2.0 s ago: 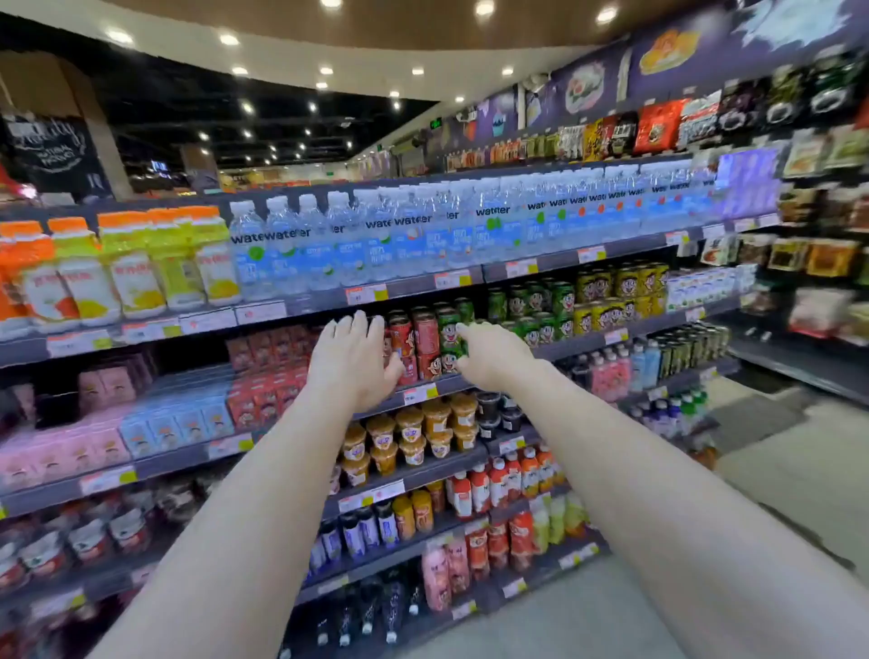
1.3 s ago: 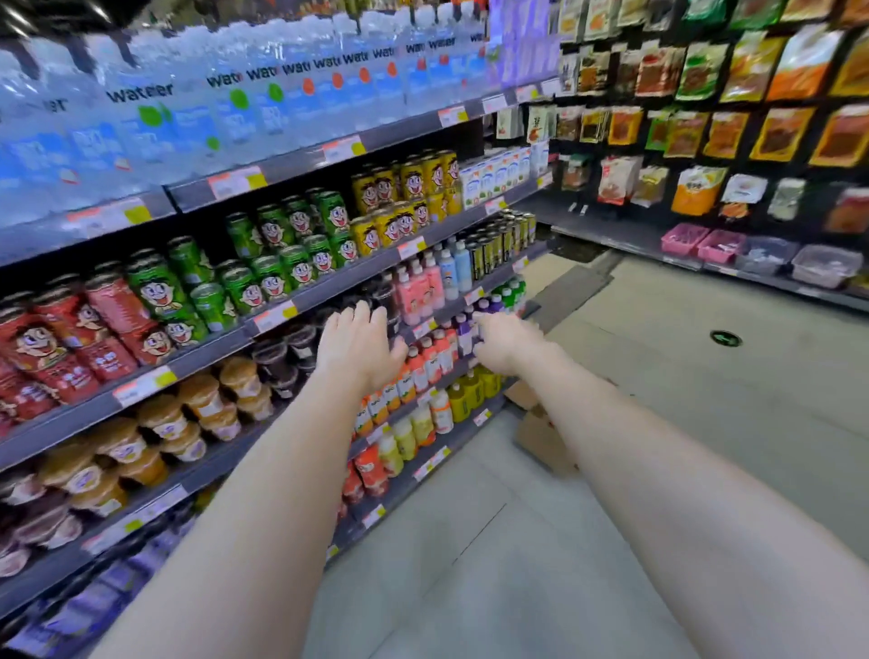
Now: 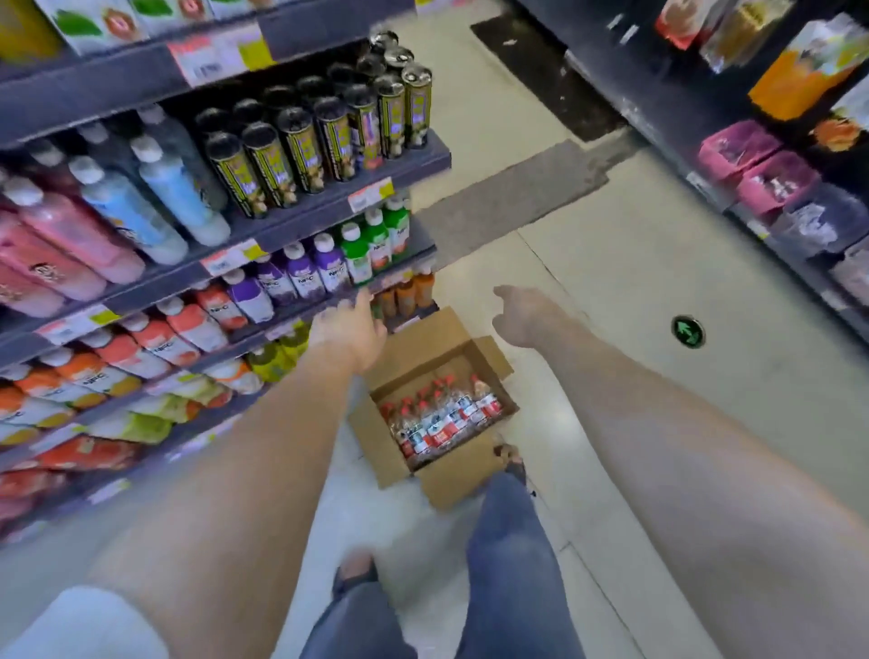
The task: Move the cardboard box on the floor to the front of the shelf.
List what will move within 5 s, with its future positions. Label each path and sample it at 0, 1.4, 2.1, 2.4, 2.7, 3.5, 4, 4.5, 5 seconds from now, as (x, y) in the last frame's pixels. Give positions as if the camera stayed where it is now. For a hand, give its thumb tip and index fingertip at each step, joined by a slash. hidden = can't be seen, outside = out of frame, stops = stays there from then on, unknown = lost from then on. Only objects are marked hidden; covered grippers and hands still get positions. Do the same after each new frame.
open cardboard box: (434, 405) (438, 412) (435, 414) (421, 414) (395, 423) (132, 612) outside outside outside
left hand: (378, 320)/(361, 289) (389, 422)/(369, 402) (383, 429)/(364, 408) (363, 438)/(340, 415) (323, 467)/(293, 439) outside outside outside outside
right hand: (504, 313)/(501, 284) (483, 370)/(481, 344) (487, 373)/(483, 347) (475, 370)/(471, 342) (452, 371)/(444, 340) (182, 545)/(155, 502) outside outside outside

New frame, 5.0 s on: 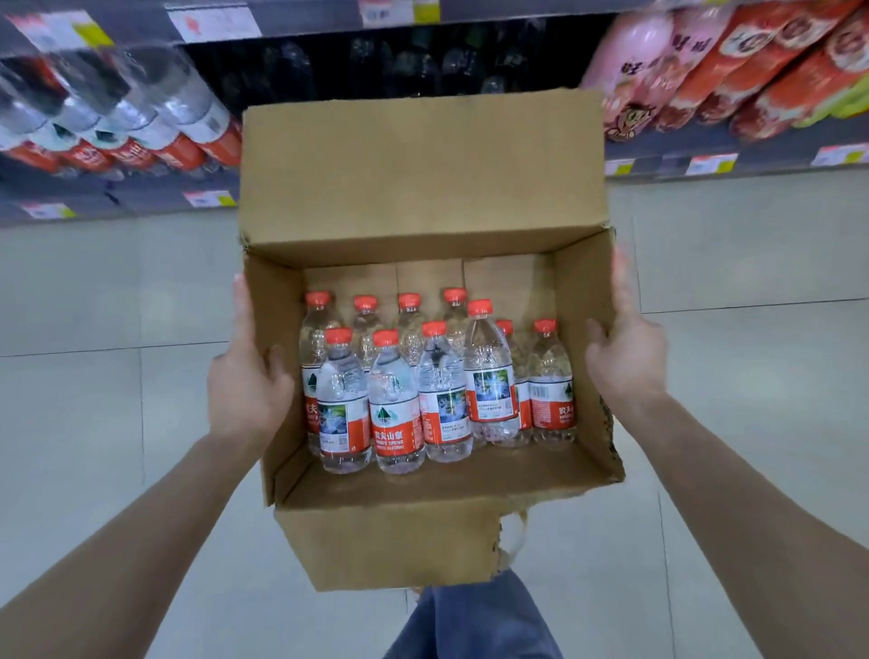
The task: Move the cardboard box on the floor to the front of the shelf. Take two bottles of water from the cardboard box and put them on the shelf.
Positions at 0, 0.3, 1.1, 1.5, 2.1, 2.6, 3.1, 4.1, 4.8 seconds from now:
open cardboard box: (434, 356) (427, 329) (440, 295) (433, 294) (433, 294) (433, 294) (433, 294) (433, 294) hidden
red-capped water bottle: (489, 374) (489, 374) (489, 374) (489, 374) (472, 304) (482, 311) (420, 246) hidden hidden
red-capped water bottle: (443, 394) (443, 394) (443, 394) (443, 394) (443, 394) (453, 314) (353, 252) hidden hidden
left hand: (274, 351)/(231, 274) (302, 321)/(273, 263) (344, 294)/(324, 247) (422, 277)/(392, 250) (462, 330)/(434, 290) (465, 338)/(447, 303) (397, 294)/(367, 239) unknown
right hand: (600, 321)/(633, 244) (556, 297)/(577, 237) (538, 275)/(542, 222) (479, 261)/(495, 246) (453, 302)/(468, 282) (470, 310)/(479, 287) (406, 262)/(427, 214) unknown

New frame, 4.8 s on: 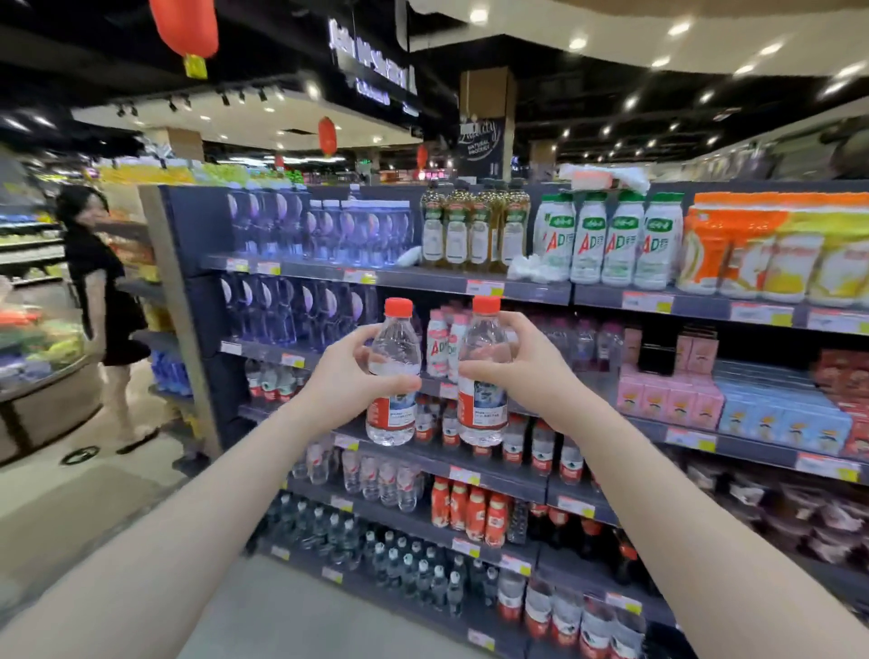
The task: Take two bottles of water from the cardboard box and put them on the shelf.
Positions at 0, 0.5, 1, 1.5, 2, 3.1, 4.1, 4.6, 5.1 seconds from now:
red-capped water bottle: (483, 372) (341, 342) (330, 326) (317, 343) (329, 406) (371, 404) (384, 394) (382, 393) (374, 391)
red-capped water bottle: (394, 374) (292, 358) (294, 336) (289, 354) (316, 403) (328, 417) (333, 414) (338, 411) (368, 408)
left hand: (425, 382)/(398, 329) (308, 362)/(298, 326) (306, 344)/(304, 317) (297, 363)/(302, 340) (320, 410)/(323, 389) (331, 424)/(331, 402) (335, 419)/(335, 398) (339, 417)/(339, 396) (369, 414)/(368, 396)
right hand: (457, 365)/(489, 312) (326, 344)/(348, 311) (319, 328)/(334, 305) (312, 346)/(329, 326) (323, 406)/(341, 387) (365, 401)/(383, 392) (382, 403)/(397, 396) (380, 404)/(396, 396) (369, 415)/(373, 404)

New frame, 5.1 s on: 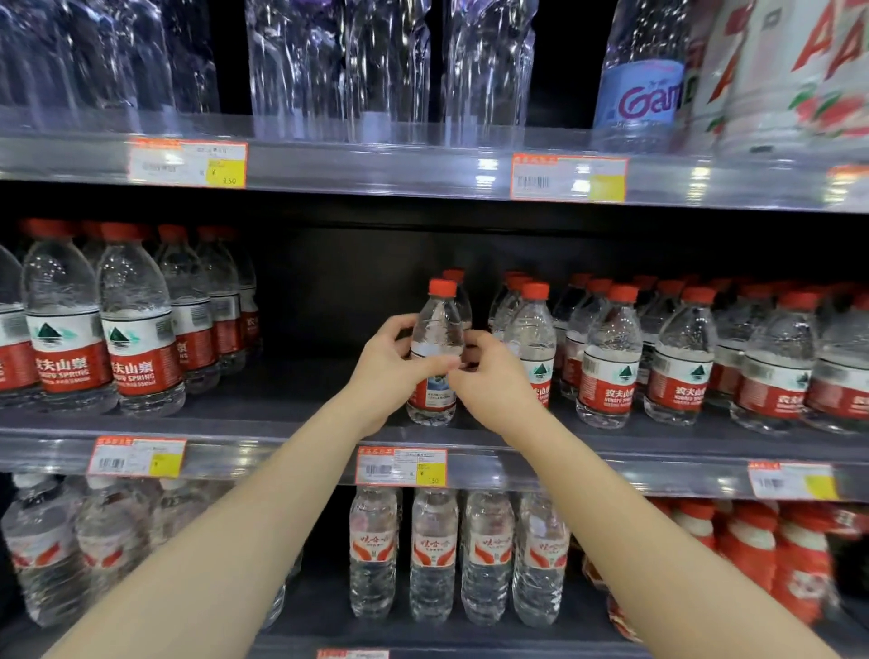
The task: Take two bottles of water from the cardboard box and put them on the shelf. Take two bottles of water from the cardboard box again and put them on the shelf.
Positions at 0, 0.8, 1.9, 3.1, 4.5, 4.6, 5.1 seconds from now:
red-capped water bottle: (436, 353) (447, 341) (455, 336) (471, 302) hidden hidden hidden
left hand: (454, 364)/(431, 321) (447, 365)/(429, 340) (454, 357)/(435, 329) (395, 398)/(385, 365) unknown
right hand: (451, 369)/(450, 340) (451, 381)/(470, 346) (455, 386)/(475, 360) (499, 396)/(481, 364) unknown

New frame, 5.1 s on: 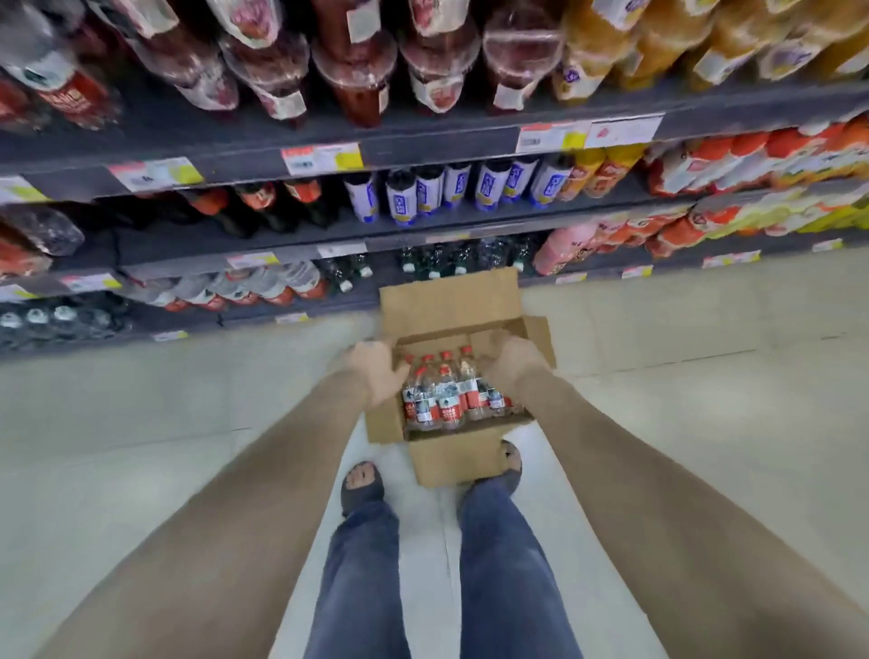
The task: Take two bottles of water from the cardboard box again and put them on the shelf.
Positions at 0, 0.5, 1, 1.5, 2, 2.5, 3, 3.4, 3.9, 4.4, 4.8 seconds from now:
red-capped water bottle: (449, 398) (449, 398) (448, 396) (460, 378) (387, 350) outside hidden hidden hidden hidden outside
red-capped water bottle: (424, 399) (424, 399) (425, 398) (419, 384) (320, 349) outside hidden hidden hidden hidden outside
left hand: (405, 360)/(390, 348) (421, 388)/(411, 379) (439, 396)/(410, 385) (431, 397)/(415, 379) (341, 369)/(320, 334) outside unknown
right hand: (482, 353)/(492, 352) (459, 385)/(466, 377) (434, 393)/(452, 384) (451, 376)/(461, 366) (371, 358)/(387, 329) unknown

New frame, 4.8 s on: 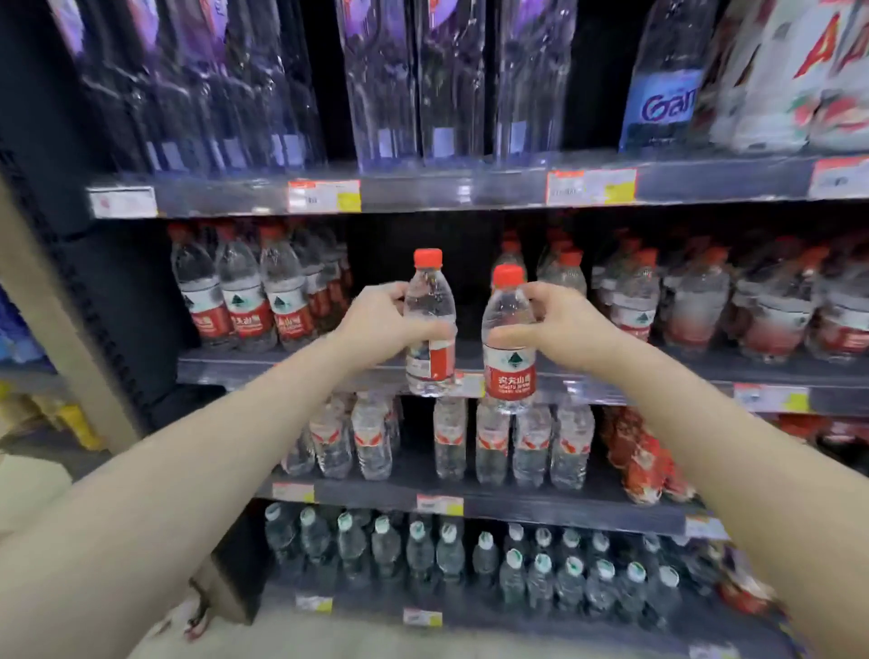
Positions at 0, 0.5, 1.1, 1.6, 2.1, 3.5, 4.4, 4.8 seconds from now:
red-capped water bottle: (509, 340) (512, 322) (509, 303) stops
red-capped water bottle: (430, 323) (437, 347) (422, 341) (423, 329) (442, 308) (462, 285) stops
left hand: (449, 339)/(435, 313) (458, 345)/(430, 310) (448, 335)/(427, 302) (444, 322)/(423, 294) (462, 306)/(445, 266) (472, 300)/(457, 269) (474, 292)/(457, 271) (464, 298)/(439, 279)
right hand: (494, 342)/(497, 312) (495, 316)/(513, 293) (502, 299)/(534, 276) (502, 313)/(534, 290) (501, 313)/(518, 302) (483, 341)/(477, 312) (487, 337)/(485, 305) (484, 337)/(482, 304)

